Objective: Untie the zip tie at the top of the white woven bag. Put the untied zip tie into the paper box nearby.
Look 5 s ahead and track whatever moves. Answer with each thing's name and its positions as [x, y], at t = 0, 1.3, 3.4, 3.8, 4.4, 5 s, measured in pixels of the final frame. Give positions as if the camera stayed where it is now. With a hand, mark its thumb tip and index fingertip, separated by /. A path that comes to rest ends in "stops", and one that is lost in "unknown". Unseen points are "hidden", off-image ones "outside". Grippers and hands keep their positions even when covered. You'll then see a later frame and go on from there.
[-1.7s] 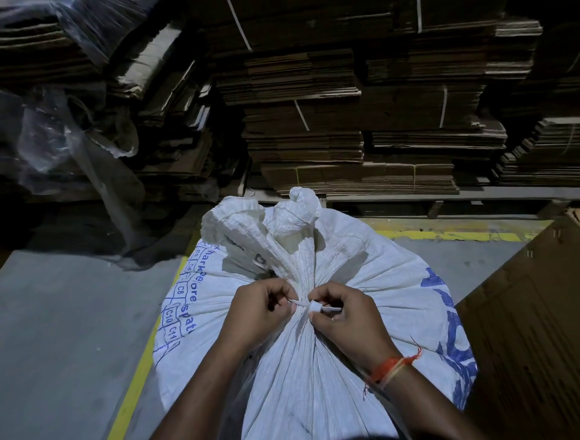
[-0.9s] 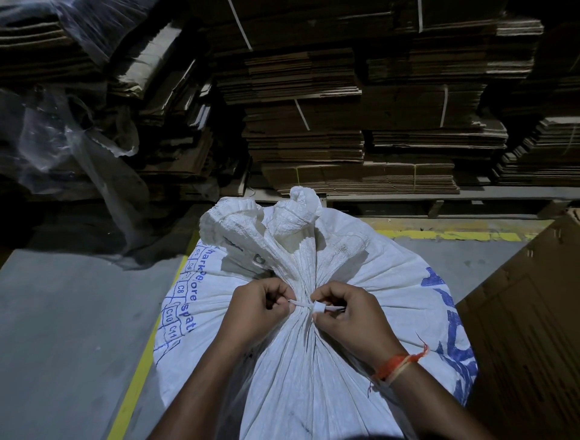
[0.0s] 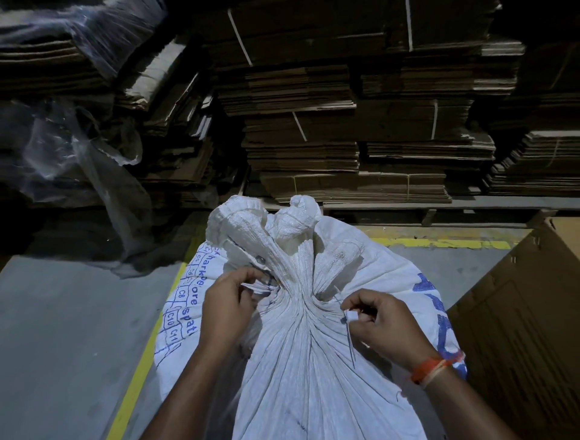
white zip tie: [350, 316] outside hidden hidden hidden hidden
left hand: [240, 294]/[266, 280] [401, 373]/[408, 316] unknown
right hand: [356, 327]/[344, 314] outside unknown

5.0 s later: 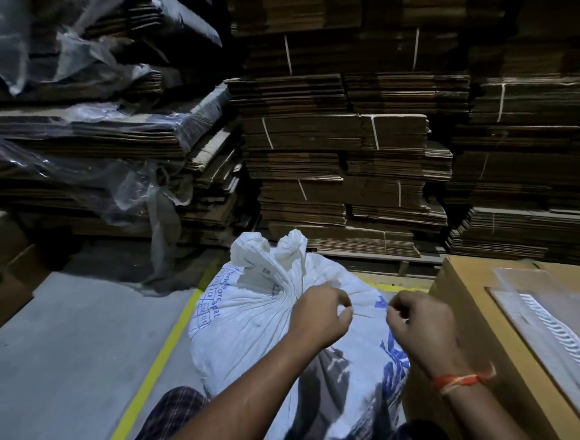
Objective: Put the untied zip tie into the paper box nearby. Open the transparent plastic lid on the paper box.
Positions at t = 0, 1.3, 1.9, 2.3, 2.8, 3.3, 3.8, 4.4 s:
transparent plastic lid: [553, 295] [553, 295] [553, 295] [553, 295] outside outside outside outside
left hand: [350, 304]/[350, 302] [289, 295]/[291, 291] [518, 275]/[525, 270] outside unknown
right hand: [391, 316]/[391, 316] [313, 305]/[310, 304] [538, 307]/[536, 303] outside outside outside outside outside

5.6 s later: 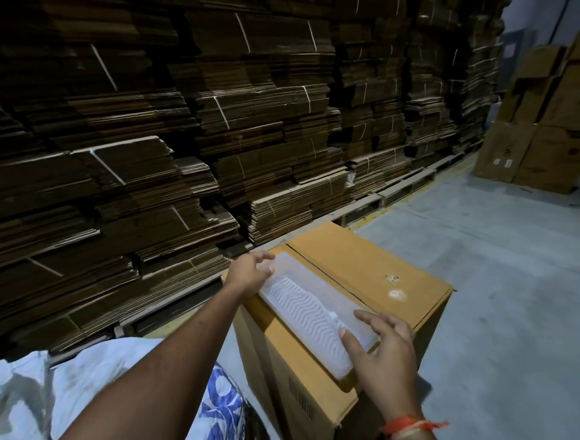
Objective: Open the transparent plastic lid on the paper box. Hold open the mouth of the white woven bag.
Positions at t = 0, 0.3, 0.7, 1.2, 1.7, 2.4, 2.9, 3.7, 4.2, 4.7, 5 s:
white woven bag with blue print: [104, 386] [104, 386] [104, 386] [104, 386] outside outside outside outside outside outside outside
transparent plastic lid: [315, 308] [315, 310] [297, 273] stops
left hand: [272, 266]/[274, 255] [279, 262]/[284, 255] [263, 267]/[263, 258] outside outside outside outside outside outside outside outside
right hand: [342, 331]/[355, 314] [355, 320]/[357, 309] [352, 319]/[358, 310] outside outside outside outside outside outside outside outside

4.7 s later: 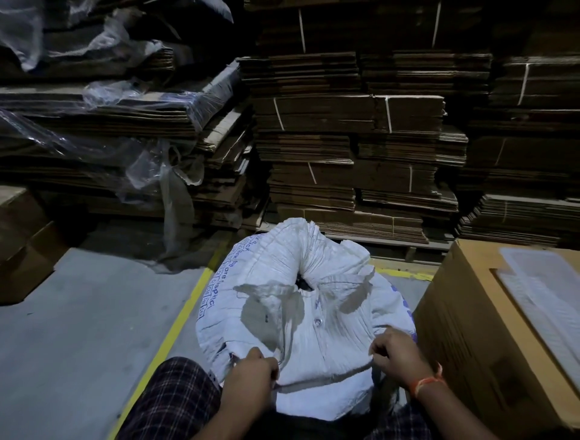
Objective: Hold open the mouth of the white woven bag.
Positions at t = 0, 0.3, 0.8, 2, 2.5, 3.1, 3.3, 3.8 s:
white woven bag with blue print: [304, 325] [306, 320] [308, 307] [306, 288] [304, 285] [307, 292] [302, 300] [291, 299]
left hand: [268, 381]/[273, 374] [281, 365]/[285, 360] [240, 235]/[243, 238] [269, 267]/[268, 260] [268, 270]/[279, 255] [255, 266]/[258, 251] [225, 273]/[230, 253] [162, 267]/[164, 247]
right hand: [376, 359]/[370, 360] [368, 345]/[363, 347] [358, 342]/[358, 347] [352, 222]/[356, 233] [334, 228]/[345, 244] [356, 267]/[353, 264] [386, 284]/[384, 274] [438, 333]/[434, 304]

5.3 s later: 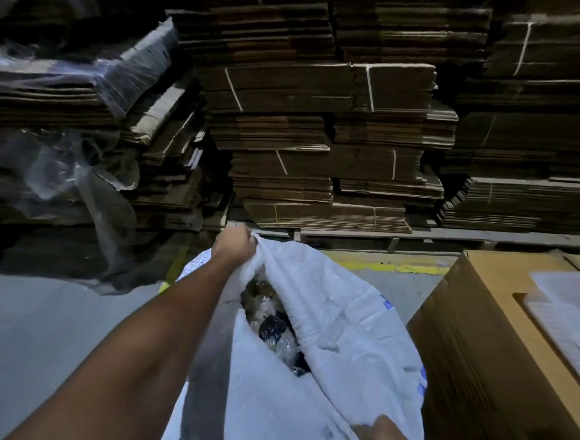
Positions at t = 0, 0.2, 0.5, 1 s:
white woven bag with blue print: [299, 349] [303, 336] [286, 337] [283, 342]
left hand: [250, 238]/[246, 243] [259, 221]/[258, 224] [261, 252]/[254, 235] [200, 334]/[210, 319]

